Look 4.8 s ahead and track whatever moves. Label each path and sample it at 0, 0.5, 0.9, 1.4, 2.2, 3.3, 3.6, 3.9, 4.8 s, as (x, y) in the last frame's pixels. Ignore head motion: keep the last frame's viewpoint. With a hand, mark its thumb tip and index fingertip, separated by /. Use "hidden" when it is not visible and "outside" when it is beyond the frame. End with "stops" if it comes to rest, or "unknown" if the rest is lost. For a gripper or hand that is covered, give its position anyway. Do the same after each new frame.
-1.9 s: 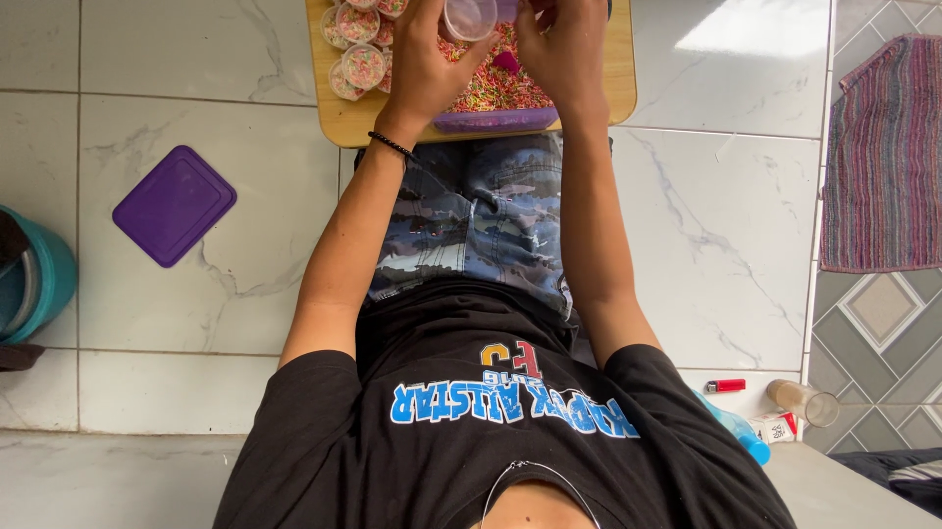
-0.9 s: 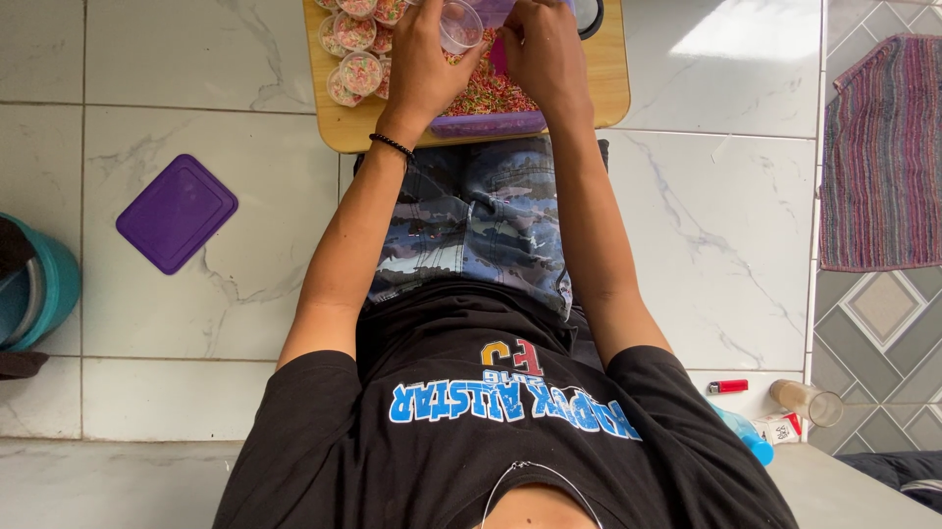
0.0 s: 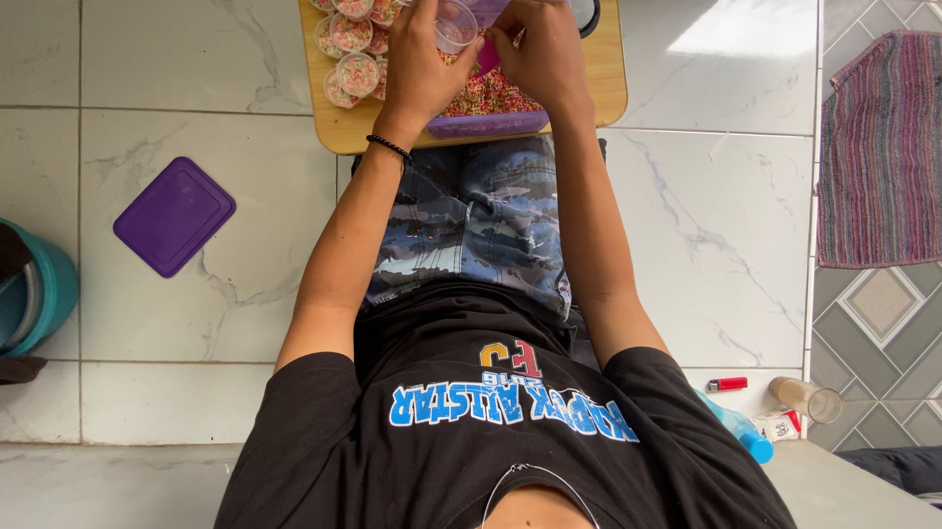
small clear plastic cup: (453, 26) (464, 43) (466, 45) (446, 20) (450, 24) (459, 30) (459, 29) (449, 20) (461, 41)
pink plastic spoon: (487, 54) (507, 13) (489, 25) (494, 48) (494, 31) (497, 25) (490, 64) (491, 41) (488, 15)
left hand: (481, 37)/outside (486, 51)/(473, 16) (497, 56)/(477, 18) (480, 27)/(457, 8) (480, 33)/outside (489, 40)/(470, 7) (486, 39)/(469, 7) (477, 28)/outside (486, 44)/(469, 10)
right hand: (503, 34)/(500, 41) outside/(550, 19) outside/(509, 11) (509, 26)/(508, 37) (509, 11)/(508, 20) (515, 9)/(515, 19) (501, 41)/(510, 55) (504, 21)/(506, 29) outside/(514, 12)

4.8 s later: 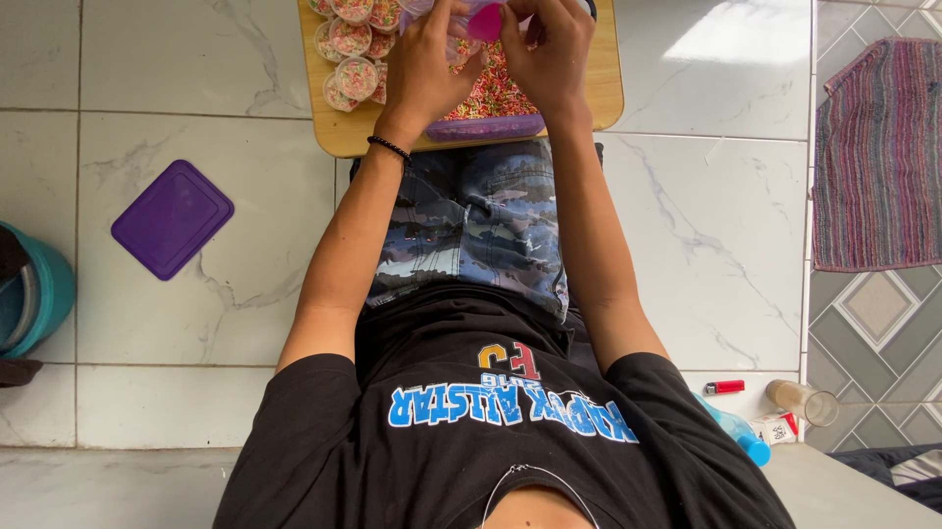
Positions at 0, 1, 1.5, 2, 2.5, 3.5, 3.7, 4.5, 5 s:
small clear plastic cup: (461, 47) (456, 36) (459, 41) (446, 27) (451, 25) (457, 34) (459, 37) (447, 29) (452, 29)
pink plastic spoon: (487, 22) (493, 38) (504, 15) (505, 12) (484, 73) (499, 21) (503, 15) (487, 45) (482, 74)
left hand: (485, 51)/(468, 17) (481, 45)/(465, 12) (483, 48)/(469, 17) (475, 26)/outside (475, 36)/outside (477, 43)/(472, 18) (483, 48)/(475, 16) (477, 28)/(461, 1) (478, 41)/outside
right hand: (508, 6)/(513, 20) (507, 21)/(510, 36) outside/(549, 28) outside/(536, 16) (499, 54)/(502, 61) outside/(541, 29) outside/(551, 26) (505, 20)/(508, 29) (501, 54)/(498, 58)

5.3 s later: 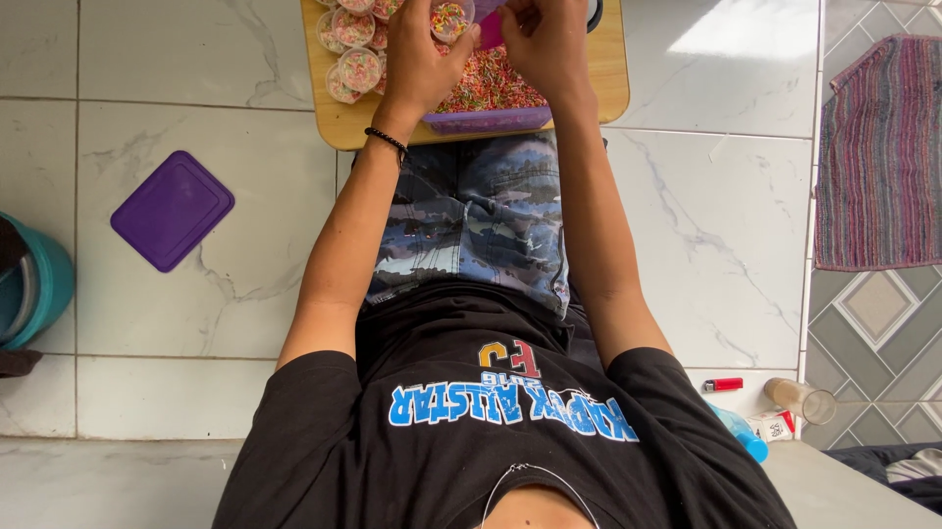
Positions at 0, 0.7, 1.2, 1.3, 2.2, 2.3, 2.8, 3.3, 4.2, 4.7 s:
small clear plastic cup: (450, 18) (460, 25) (461, 25) (460, 23) (457, 24) (458, 24) (464, 28) (455, 22) (454, 21) (465, 34)
pink plastic spoon: (492, 31) (508, 2) (498, 24) (484, 63) (499, 17) (501, 16) (508, 2) (483, 73) (485, 59) (508, 9)
left hand: (478, 26)/outside (487, 35)/outside (490, 34)/outside (487, 33)/(470, 8) (484, 32)/(468, 11) (484, 32)/(470, 11) (493, 32)/(478, 9) (485, 30)/(468, 16) (483, 31)/(467, 10) (492, 39)/(479, 1)
right hand: (506, 11)/(516, 24) outside/(551, 14) (517, 5)/(518, 18) (502, 39)/(501, 41) outside/(528, 15) outside/(536, 19) outside/(536, 3) (498, 46)/(501, 55) (499, 38)/(497, 43) outside/(552, 20)

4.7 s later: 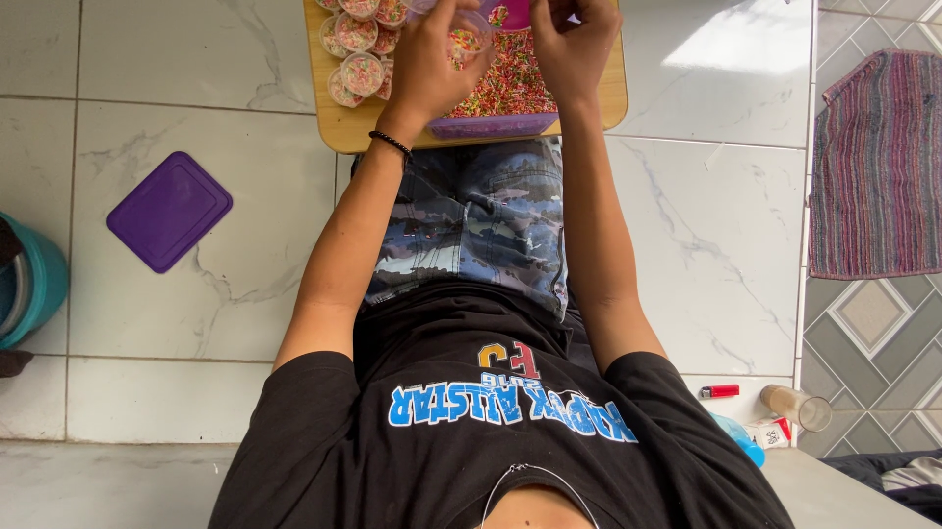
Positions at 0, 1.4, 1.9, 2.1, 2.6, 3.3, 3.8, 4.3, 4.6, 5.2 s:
small clear plastic cup: (467, 38) (451, 22) (454, 24) (455, 28) (469, 39) (460, 31) (461, 31) (471, 50) (452, 20) (451, 19)
pink plastic spoon: (509, 15) (485, 58) (499, 29) (502, 26) (509, 14) (491, 60) (507, 25) (501, 20) (502, 27) (488, 51)
left hand: (493, 44)/(481, 6) (476, 32)/outside (480, 32)/(468, 14) (482, 35)/(470, 19) (493, 50)/(481, 20) (487, 39)/(471, 4) (491, 39)/(475, 2) (491, 52)/(482, 24) (480, 28)/outside (478, 25)/outside
right hand: outside/(552, 26) (496, 35)/(498, 44) (511, 1)/(521, 19) outside/(536, 21) outside/(547, 25) (500, 33)/(502, 39) outside/(532, 6) outside/(537, 12) (520, 12)/(523, 20) (500, 29)/(507, 31)

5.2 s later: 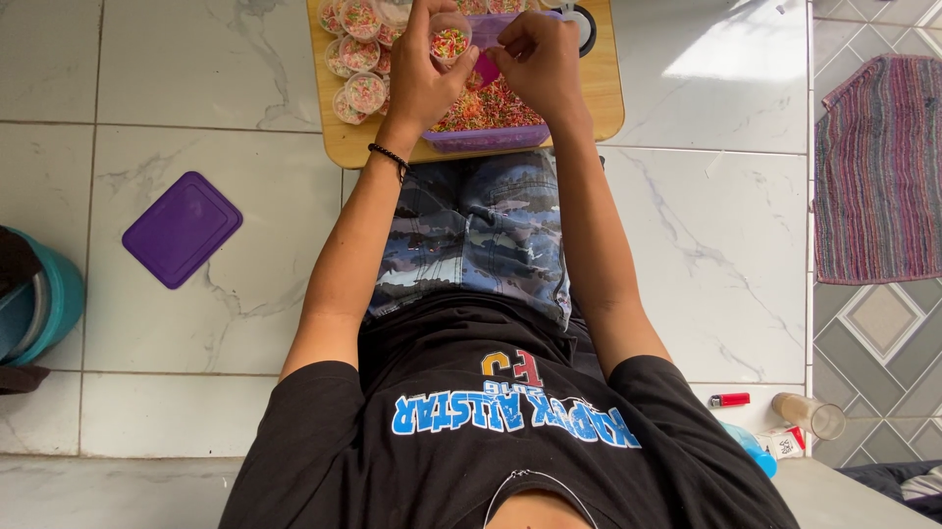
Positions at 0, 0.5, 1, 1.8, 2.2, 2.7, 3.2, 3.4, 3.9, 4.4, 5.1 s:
small clear plastic cup: (449, 40) (447, 41) (469, 66) (447, 37) (450, 42) (466, 68) (456, 48) (453, 46) (453, 46) (452, 46) (466, 59)
pink plastic spoon: (486, 69) (500, 41) (491, 39) (485, 101) (490, 57) (492, 38) (496, 53) (484, 100) (488, 61) (499, 45) (490, 41)
left hand: (475, 45)/(459, 16) (475, 44)/(456, 10) (488, 66)/(479, 40) (474, 44)/(456, 12) (475, 50)/(458, 16) (481, 70)/(475, 42) (482, 53)/(465, 23) (479, 55)/(462, 23) (480, 55)/(463, 20) (479, 52)/(461, 21) (494, 65)/(478, 37)
right hand: (497, 48)/(503, 49) (515, 20)/(527, 24) (513, 15)/(527, 29) (493, 82)/(491, 82) (502, 34)/(511, 41) (514, 16)/(525, 30) (510, 36)/(511, 41) (498, 74)/(494, 77) (499, 37)/(509, 43) (514, 20)/(521, 27) (511, 17)/(519, 28)

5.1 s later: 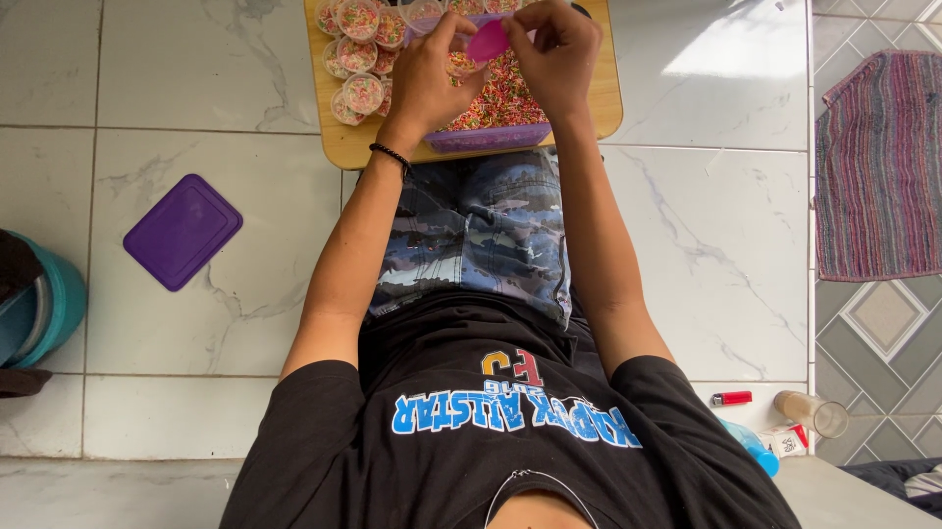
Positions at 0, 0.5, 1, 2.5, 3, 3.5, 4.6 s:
small clear plastic cup: (464, 59) (455, 47) (455, 50) (467, 65) (448, 43) (449, 46) (452, 50)
pink plastic spoon: (487, 41) (490, 56) (477, 107) (488, 36) (484, 97) (488, 54) (501, 35)
left hand: (492, 65)/(475, 37) (481, 58)/(465, 24) (480, 61)/(468, 24) (490, 69)/(475, 42) (471, 50)/(458, 17) (475, 53)/(461, 20) (480, 49)/(466, 20)
right hand: (508, 17)/(516, 27) (498, 37)/(505, 39) (491, 79)/(493, 84) (510, 15)/(518, 30) (495, 78)/(489, 76) (499, 32)/(506, 26) (518, 16)/(523, 22)

